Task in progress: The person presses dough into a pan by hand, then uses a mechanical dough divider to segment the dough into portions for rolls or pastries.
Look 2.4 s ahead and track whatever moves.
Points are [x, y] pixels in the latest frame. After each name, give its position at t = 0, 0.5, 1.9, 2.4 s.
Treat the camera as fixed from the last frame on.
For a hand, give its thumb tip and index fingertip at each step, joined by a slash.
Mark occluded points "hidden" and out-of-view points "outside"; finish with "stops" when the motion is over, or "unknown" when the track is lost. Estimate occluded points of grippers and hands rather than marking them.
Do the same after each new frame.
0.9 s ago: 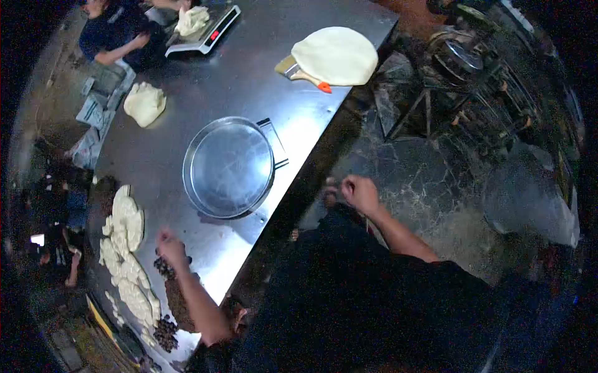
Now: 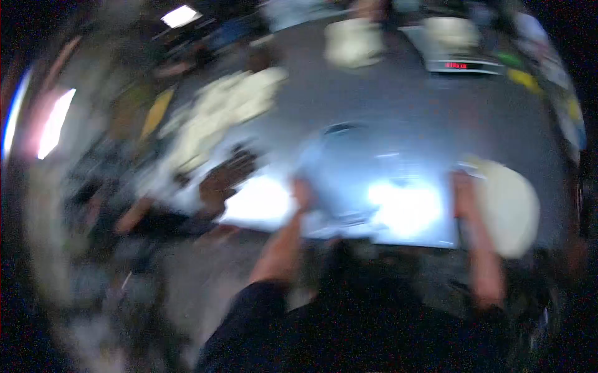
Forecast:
round metal pan: [360, 177] [312, 164] [349, 162] [509, 168]
pastry brush with orange-tipped handle: [432, 166] [404, 155] [405, 154] [518, 184]
flat round dough sheet: [505, 207] [505, 207] [505, 207] [522, 191]
left hand: [309, 176]/[305, 167] [289, 164]/[286, 163] [308, 162]/[303, 157] [533, 150]/[533, 144]
right hand: [450, 187]/[452, 175] [407, 160]/[406, 154] [402, 164]/[403, 153] [544, 190]/[551, 184]

